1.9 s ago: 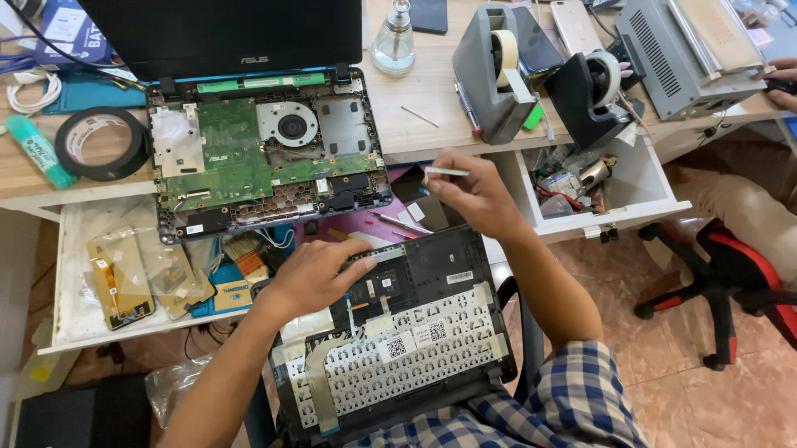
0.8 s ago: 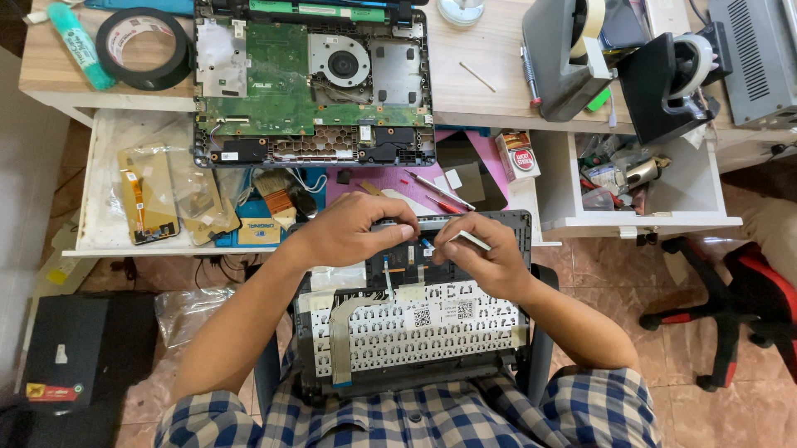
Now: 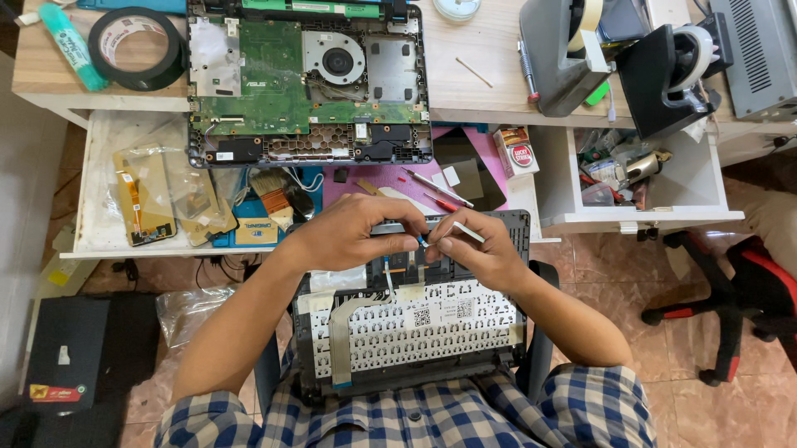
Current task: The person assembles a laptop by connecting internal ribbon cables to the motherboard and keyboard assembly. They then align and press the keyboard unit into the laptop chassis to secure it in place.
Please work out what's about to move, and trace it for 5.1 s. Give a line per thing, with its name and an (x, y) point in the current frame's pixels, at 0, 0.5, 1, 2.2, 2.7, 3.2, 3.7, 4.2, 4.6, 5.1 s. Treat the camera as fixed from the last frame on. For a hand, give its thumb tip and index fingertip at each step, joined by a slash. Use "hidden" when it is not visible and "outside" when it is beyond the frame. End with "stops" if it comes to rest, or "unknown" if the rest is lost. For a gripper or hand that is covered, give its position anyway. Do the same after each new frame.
black laptop keyboard assembly: (411, 305) (413, 307) (416, 304) (430, 306) stops
thin white ribbon cable with blue tip: (462, 229) (461, 230) (462, 228) (405, 230) (401, 222) (401, 223) (402, 222) (407, 224) (407, 230) (409, 195)
left hand: (421, 248)/(428, 243) (424, 248)/(427, 244) (422, 247)/(428, 242) (410, 217)/(416, 234) (409, 211)/(416, 231) (414, 211)/(418, 231) (418, 210)/(419, 228) (412, 228)/(415, 244) (413, 236)/(418, 254) (420, 227)/(430, 201)
right hand: (443, 247)/(435, 249) (440, 249)/(433, 250) (440, 247)/(433, 249) (439, 225)/(434, 215) (433, 216)/(426, 209) (436, 216)/(427, 209) (434, 217)/(425, 210) (436, 230)/(427, 189) (433, 224)/(431, 225) (436, 210)/(434, 207)

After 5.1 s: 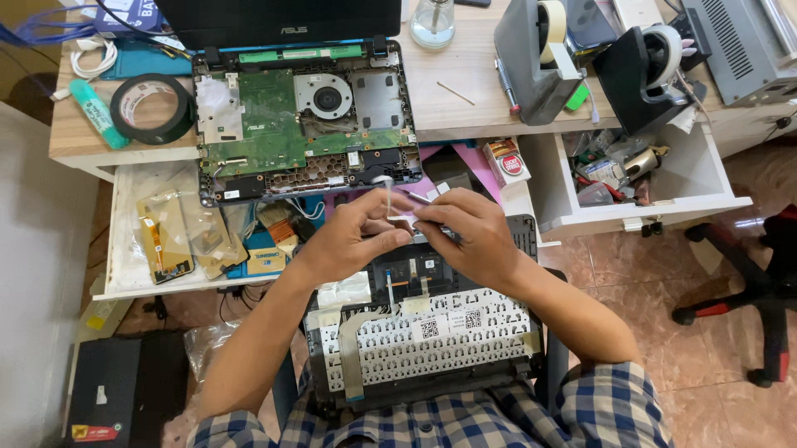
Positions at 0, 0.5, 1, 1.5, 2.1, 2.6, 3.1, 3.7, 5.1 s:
black laptop keyboard assembly: (422, 314) (422, 314) (412, 317) (414, 320) (414, 294) (416, 235) (417, 219) (417, 225) (421, 213)
thin white ribbon cable with blue tip: (392, 214) (406, 232) (390, 241) (391, 247) (391, 206) (396, 128) (399, 110) (400, 113) (404, 124)
left hand: (406, 243)/(414, 218) (407, 232)/(412, 239) (400, 256)/(396, 268) (400, 263)/(396, 276) (397, 222)/(393, 238) (407, 145)/(397, 157) (412, 126)/(396, 136) (411, 131)/(398, 139) (417, 142)/(403, 153)
right hand: (418, 225)/(415, 223) (413, 244)/(412, 237) (456, 256)/(457, 230) (460, 259)/(462, 233) (456, 232)/(456, 206) (456, 172)/(459, 146) (456, 155)/(458, 131) (456, 159)/(458, 137) (445, 139)/(443, 126)

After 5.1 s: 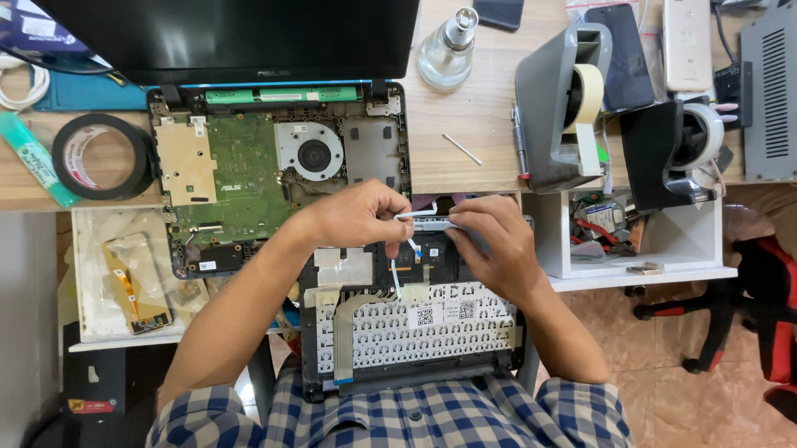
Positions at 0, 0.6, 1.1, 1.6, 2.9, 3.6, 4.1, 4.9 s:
black laptop keyboard assembly: (415, 305) (415, 316) (409, 329) (393, 375) (392, 402) stops
thin white ribbon cable with blue tip: (405, 218) (408, 225) (473, 294) (442, 359) (426, 386) (404, 384) (425, 408) (433, 388)
left hand: (417, 241)/(401, 255) (418, 251)/(408, 262) (417, 265)/(417, 236) (406, 329)/(406, 297) (407, 371)/(402, 368) (400, 371)/(391, 373) (401, 361)/(397, 361) (398, 362)/(407, 346)
right hand: (449, 233)/(448, 223) (430, 225)/(429, 229) (455, 284)/(454, 285) (439, 348)/(434, 354) (410, 379)/(411, 381) (406, 389)/(406, 397) (409, 383)/(406, 386) (422, 364)/(418, 368)

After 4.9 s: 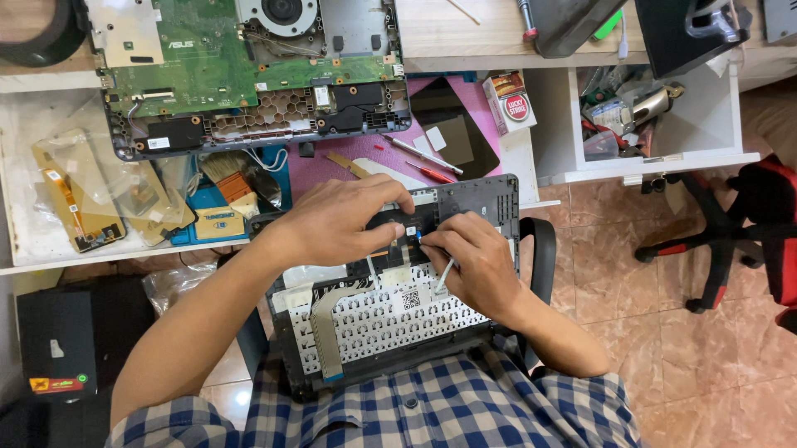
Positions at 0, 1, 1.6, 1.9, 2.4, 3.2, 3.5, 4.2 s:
black laptop keyboard assembly: (392, 286) (388, 287) (387, 287) (388, 287) (387, 289) (387, 304) (382, 310) (381, 310)
left hand: (401, 234)/(410, 221) (398, 236)/(407, 223) (396, 236)/(405, 223) (396, 235)/(405, 224) (395, 234)/(405, 223) (393, 243)/(401, 229) stops

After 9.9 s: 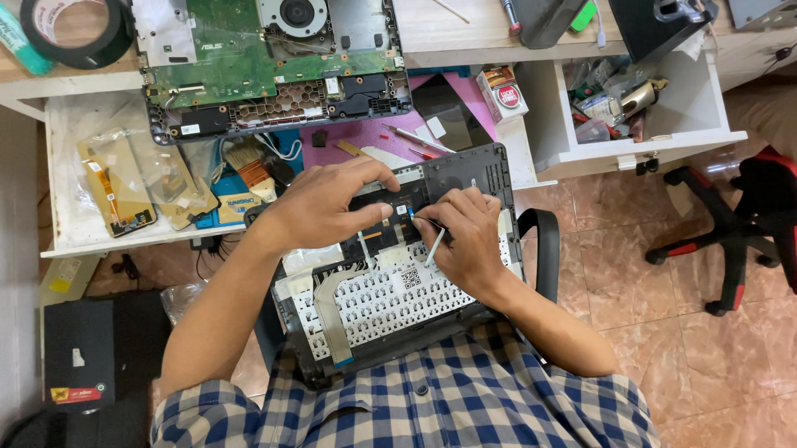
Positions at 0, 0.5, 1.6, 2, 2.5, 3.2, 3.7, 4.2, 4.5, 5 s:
thin white ribbon cable with blue tip: (436, 243) (435, 245) (432, 245) (438, 240) (422, 216) (427, 225) stops
right hand: (418, 222)/(420, 226) (419, 221)/(420, 225) (420, 219)/(421, 223) (429, 227)/(424, 215) (420, 217)/(428, 212) (421, 215)/(430, 216) (418, 215)/(421, 216) stops

